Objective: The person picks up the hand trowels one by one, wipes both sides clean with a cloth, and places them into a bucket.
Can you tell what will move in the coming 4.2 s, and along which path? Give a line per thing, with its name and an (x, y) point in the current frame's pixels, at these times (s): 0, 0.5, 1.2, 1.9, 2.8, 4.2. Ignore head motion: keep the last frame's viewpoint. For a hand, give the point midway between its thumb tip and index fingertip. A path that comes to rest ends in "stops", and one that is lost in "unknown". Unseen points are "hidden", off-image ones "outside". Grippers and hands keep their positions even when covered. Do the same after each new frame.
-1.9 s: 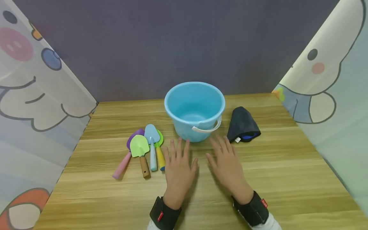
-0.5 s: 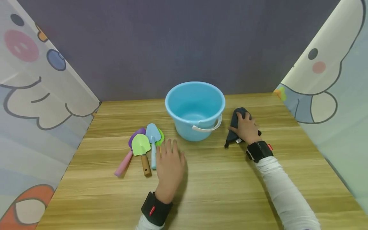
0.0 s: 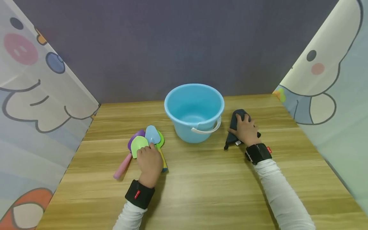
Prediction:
dark grey cloth: (237, 125) (238, 125) (238, 126) (238, 124) (240, 115) (201, 118)
light blue trowel: (153, 142) (153, 142) (154, 142) (156, 133) (166, 130) (190, 133)
left hand: (151, 153) (151, 156) (153, 153) (155, 147) (163, 144) (191, 134)
right hand: (235, 122) (235, 122) (236, 122) (239, 123) (247, 107) (196, 127)

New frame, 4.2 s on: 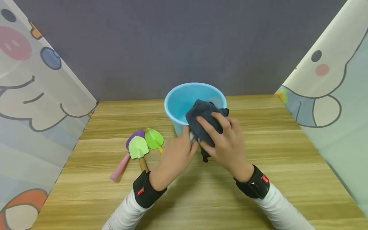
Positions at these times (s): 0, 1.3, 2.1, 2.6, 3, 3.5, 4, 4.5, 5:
dark grey cloth: (205, 121) (208, 115) (213, 115) (218, 113) (228, 110) (231, 112) (207, 122) (203, 124) (205, 122)
light blue trowel: (191, 135) (195, 129) (198, 126) (200, 121) (202, 117) (199, 114) (190, 124) (210, 99) (192, 130)
left hand: (193, 136) (195, 130) (196, 132) (195, 131) (193, 131) (189, 129) (189, 127) (190, 129) (191, 131)
right hand: (198, 129) (200, 119) (207, 115) (215, 111) (227, 106) (228, 112) (202, 125) (197, 128) (200, 125)

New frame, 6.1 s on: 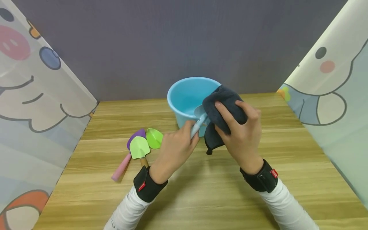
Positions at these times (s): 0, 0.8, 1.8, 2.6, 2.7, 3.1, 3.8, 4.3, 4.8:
dark grey cloth: (222, 112) (224, 113) (225, 112) (244, 105) (244, 105) (235, 112) (203, 131) (206, 129) (213, 125)
light blue trowel: (202, 119) (203, 118) (204, 117) (199, 113) (198, 111) (192, 107) (208, 103) (215, 102) (197, 131)
left hand: (193, 130) (191, 132) (191, 133) (189, 126) (189, 124) (187, 122) (193, 131) (195, 133) (196, 134)
right hand: (218, 112) (221, 110) (221, 110) (244, 99) (244, 99) (234, 110) (198, 134) (203, 130) (211, 122)

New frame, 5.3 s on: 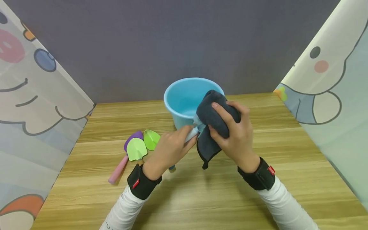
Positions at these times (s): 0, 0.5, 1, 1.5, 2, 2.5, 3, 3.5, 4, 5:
dark grey cloth: (214, 120) (221, 116) (225, 113) (231, 107) (232, 108) (209, 124) (203, 127) (207, 125) (216, 118) (242, 101)
light blue trowel: (198, 127) (199, 122) (198, 119) (198, 116) (193, 111) (188, 107) (209, 101) (190, 132) (198, 125) (189, 100)
left hand: (194, 135) (193, 135) (190, 132) (188, 129) (184, 126) (183, 124) (190, 131) (192, 132) (192, 134) (180, 112)
right hand: (214, 115) (221, 108) (226, 103) (234, 97) (236, 102) (207, 126) (199, 128) (205, 121) (217, 111) (246, 88)

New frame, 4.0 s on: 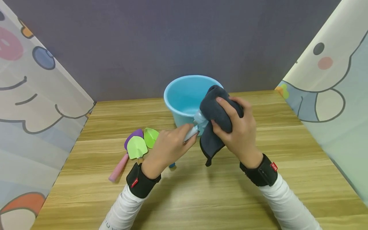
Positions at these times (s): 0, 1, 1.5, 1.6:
dark grey cloth: (217, 116) (244, 99) stops
light blue trowel: (199, 124) (190, 98) (187, 102) (192, 107)
left hand: (193, 133) (181, 111) (185, 102) (186, 106)
right hand: (218, 109) (248, 86) stops

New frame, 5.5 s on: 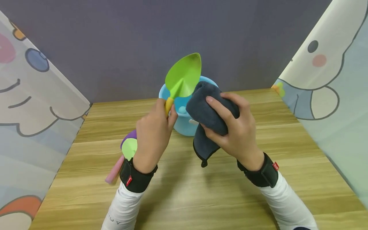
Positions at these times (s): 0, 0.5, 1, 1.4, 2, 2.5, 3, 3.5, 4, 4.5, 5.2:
dark grey cloth: (209, 115) (203, 117) (203, 117) (207, 114) (215, 107) (226, 99) (226, 99) (230, 97) (233, 95) (239, 95) (237, 100)
green trowel with yellow handle: (174, 93) (186, 96) (200, 95) (191, 116) (198, 109) (199, 108) (198, 108) (198, 106) (196, 104) (189, 99) (189, 101)
left hand: (166, 108) (179, 114) (187, 120) (188, 120) (189, 121) (188, 120) (187, 120) (186, 119) (184, 118) (176, 113) (179, 109)
right hand: (208, 111) (201, 112) (201, 110) (206, 107) (216, 100) (227, 91) (227, 91) (230, 88) (235, 86) (241, 85) (240, 91)

